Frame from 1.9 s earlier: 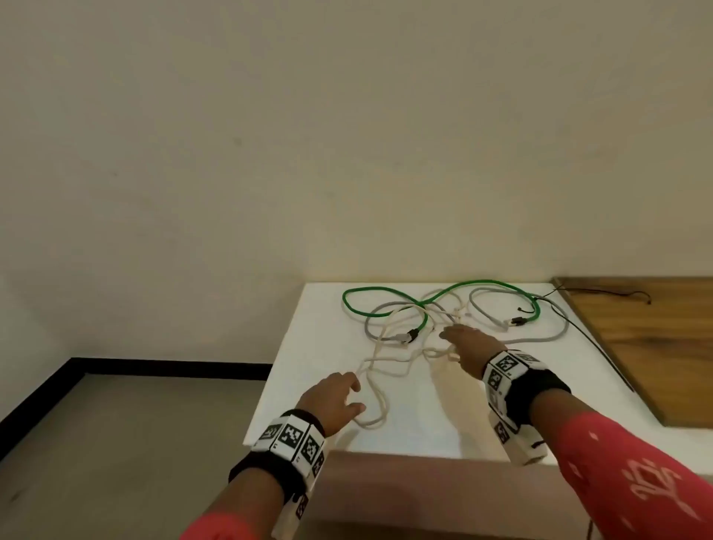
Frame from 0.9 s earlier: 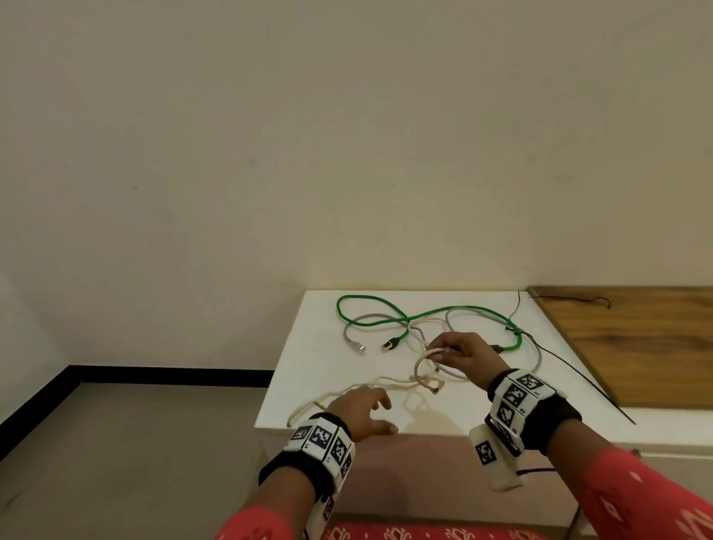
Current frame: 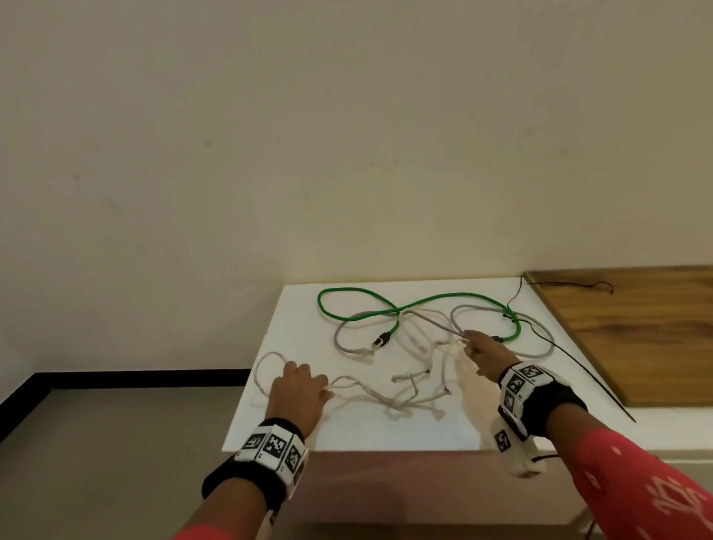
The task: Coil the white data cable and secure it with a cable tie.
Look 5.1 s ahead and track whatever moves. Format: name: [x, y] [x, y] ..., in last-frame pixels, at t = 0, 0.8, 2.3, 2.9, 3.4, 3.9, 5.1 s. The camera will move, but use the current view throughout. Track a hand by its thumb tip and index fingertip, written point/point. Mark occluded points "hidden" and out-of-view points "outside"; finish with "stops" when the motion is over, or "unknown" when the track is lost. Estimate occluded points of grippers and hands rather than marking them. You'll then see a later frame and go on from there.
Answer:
white data cable: [396, 384] [358, 359] [401, 339] [377, 338] [406, 326] [348, 331] [410, 381]
left hand: [327, 425]/[319, 408] [254, 315]/[262, 325] [386, 381]/[392, 407] [326, 349]/[336, 363] [371, 355]/[375, 358] [223, 322]/[240, 333] [431, 418]/[419, 357]
right hand: [467, 348]/[465, 333] [423, 393]/[418, 356] [439, 305]/[424, 321] [414, 357]/[408, 378] [436, 323]/[424, 331] [456, 337]/[452, 351] [430, 351]/[459, 393]

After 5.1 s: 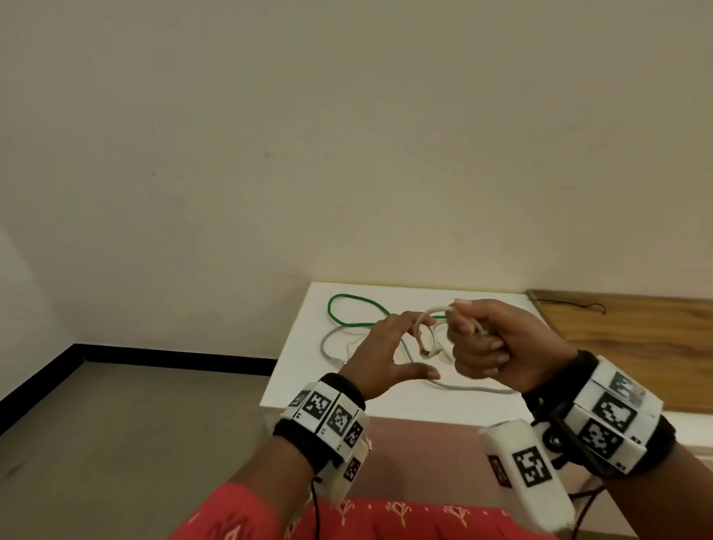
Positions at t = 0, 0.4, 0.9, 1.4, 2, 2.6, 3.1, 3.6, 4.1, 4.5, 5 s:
white data cable: [432, 335] [444, 301] [453, 347] [425, 366] [465, 341] [436, 359] [404, 391] [479, 340] [432, 369] [465, 332] [476, 338]
left hand: [444, 367]/[437, 326] [417, 335]/[422, 357] [434, 377]/[427, 386] [421, 352]/[407, 364] [396, 380]/[406, 390] [424, 397]/[415, 390] [408, 383]/[389, 389] [340, 362]/[337, 379] [394, 329]/[410, 341] [390, 379]/[399, 394] [435, 409]/[436, 389]
right hand: [453, 296]/[470, 326] [508, 273]/[495, 271] [449, 334]/[447, 343] [428, 359]/[444, 392] [494, 308]/[489, 304] [422, 361]/[416, 374] [406, 389]/[429, 423] [508, 315]/[481, 323] [453, 333]/[463, 365] [501, 301]/[497, 305] [474, 308]/[467, 324]

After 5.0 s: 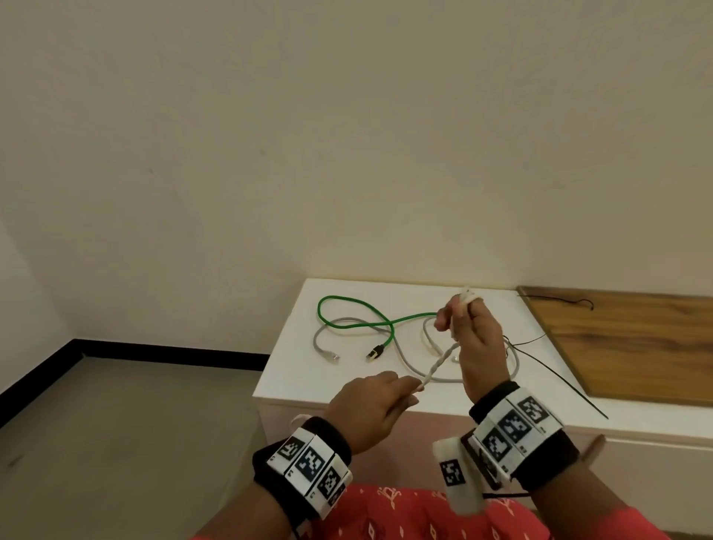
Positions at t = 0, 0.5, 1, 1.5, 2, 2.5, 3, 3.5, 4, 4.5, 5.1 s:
white data cable: [457, 328] [403, 373] [418, 384] [440, 338] [433, 343] [389, 391] [424, 392] [469, 335] [447, 347] [450, 327] [409, 368]
left hand: [416, 396]/[420, 378] [401, 370]/[368, 368] [386, 363]/[370, 390] [380, 379]/[380, 387] [406, 402]/[408, 390] [393, 384]/[360, 375] [364, 359]/[350, 366] [370, 362]/[362, 366] [394, 353]/[406, 359] [395, 375]/[394, 384] [404, 383]/[373, 382]
right hand: [455, 299]/[448, 315] [399, 366]/[408, 397] [431, 340]/[445, 366] [467, 309]/[460, 316] [420, 337]/[415, 357] [384, 377]/[402, 414] [435, 348]/[448, 382] [500, 301]/[508, 321] [465, 316]/[446, 323] [479, 295]/[456, 306] [396, 361]/[413, 387]

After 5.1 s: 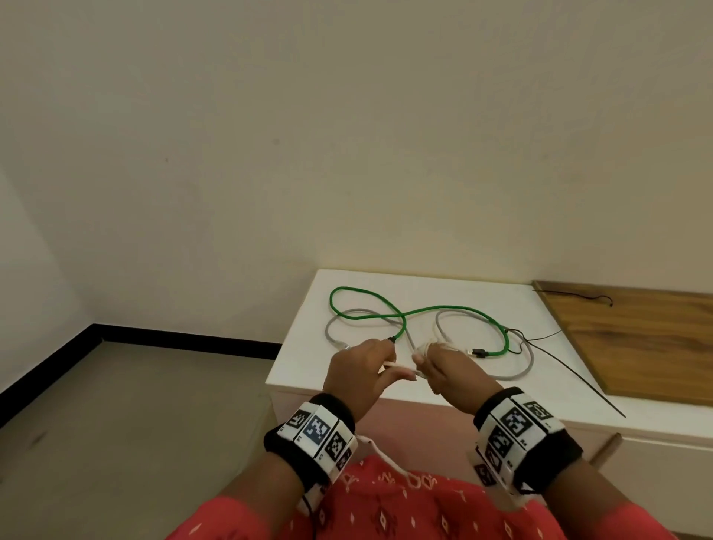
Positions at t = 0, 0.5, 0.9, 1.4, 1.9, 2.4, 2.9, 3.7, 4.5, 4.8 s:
white data cable: [423, 359] [444, 376] [460, 338] [456, 332] [401, 366] [439, 377] [445, 343] [424, 386] [424, 397] [411, 381]
left hand: [419, 373]/[387, 372] [396, 360]/[391, 376] [384, 348]/[393, 359] [382, 384]/[433, 361] [406, 376]/[387, 370] [382, 353]/[384, 373] [411, 384]/[418, 381] [439, 394]/[430, 371] [429, 374]/[416, 361] [401, 347]/[395, 346]
right hand: [410, 351]/[427, 377] [445, 328]/[464, 363] [479, 302]/[471, 312] [472, 305]/[454, 315] [395, 356]/[405, 387] [441, 331]/[457, 360] [481, 313]/[466, 326] [422, 341]/[404, 382] [408, 342]/[395, 387] [418, 346]/[405, 360]

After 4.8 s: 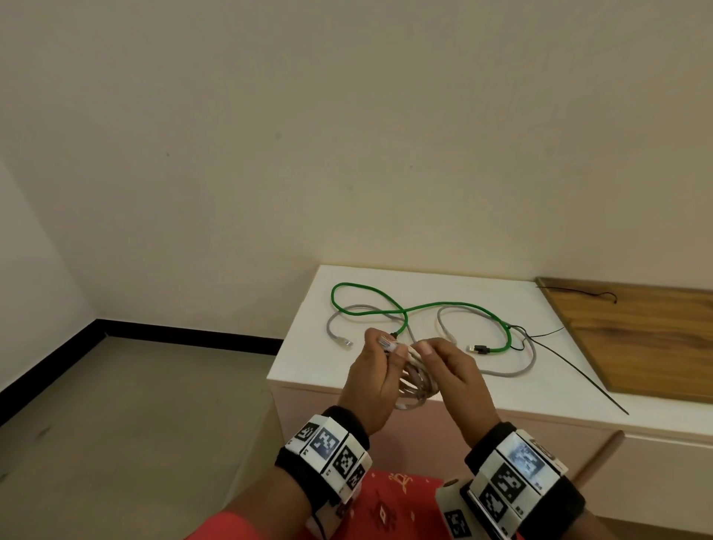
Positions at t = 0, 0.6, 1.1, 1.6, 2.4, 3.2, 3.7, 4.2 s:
white data cable: [412, 376] [412, 366] [417, 355] [417, 346] [421, 343] [421, 360] [422, 370] [421, 371]
long black cable tie: [578, 370] [578, 370] [578, 370] [578, 370] [533, 306] [528, 356] [523, 402] hidden
left hand: [402, 342]/[397, 342] [402, 331]/[402, 339] [403, 325]/[402, 333] [402, 320]/[403, 328] [405, 315]/[405, 323] [412, 325]/[405, 334] [417, 334]/[410, 343] [411, 335]/[406, 340]
right hand: [419, 342]/[407, 356] [425, 343]/[411, 336] [476, 353]/[474, 359] [524, 327]/[526, 324] [517, 304]/[520, 307] [420, 358]/[413, 363] [444, 403]/[431, 359] [419, 365]/[417, 367]

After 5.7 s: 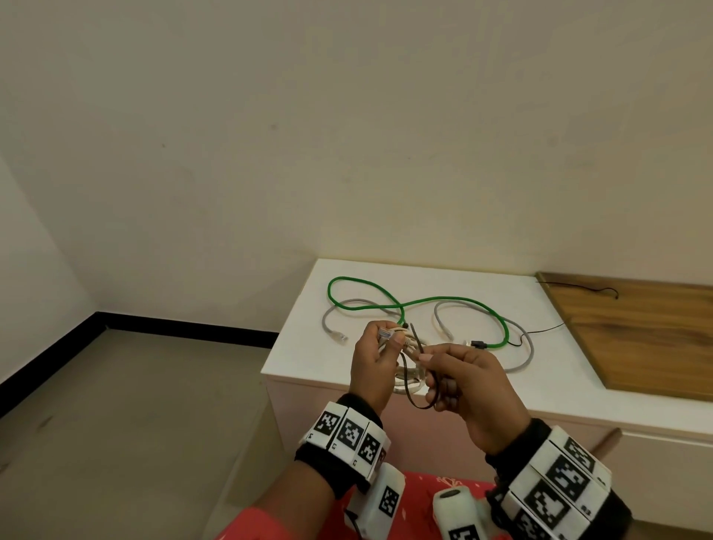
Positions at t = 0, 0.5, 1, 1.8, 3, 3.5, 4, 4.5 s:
white data cable: [408, 363] [411, 362] [412, 363] [432, 380] [427, 390] [432, 392] [423, 385] [419, 374]
long black cable tie: [420, 384] [423, 381] [425, 380] [438, 387] [429, 361] [466, 316] [465, 284] [468, 284]
left hand: [397, 332]/[403, 331] [404, 331]/[408, 326] [407, 333]/[409, 326] [436, 355]/[438, 346] [424, 364]/[429, 361] [428, 361]/[424, 359] [416, 352]/[421, 349] [420, 342]/[425, 347]
right hand: [419, 356]/[413, 360] [422, 351]/[417, 362] [424, 349]/[418, 358] [436, 328]/[443, 341] [455, 333]/[431, 345] [445, 326]/[447, 334] [441, 315]/[444, 325] [440, 322]/[437, 326]

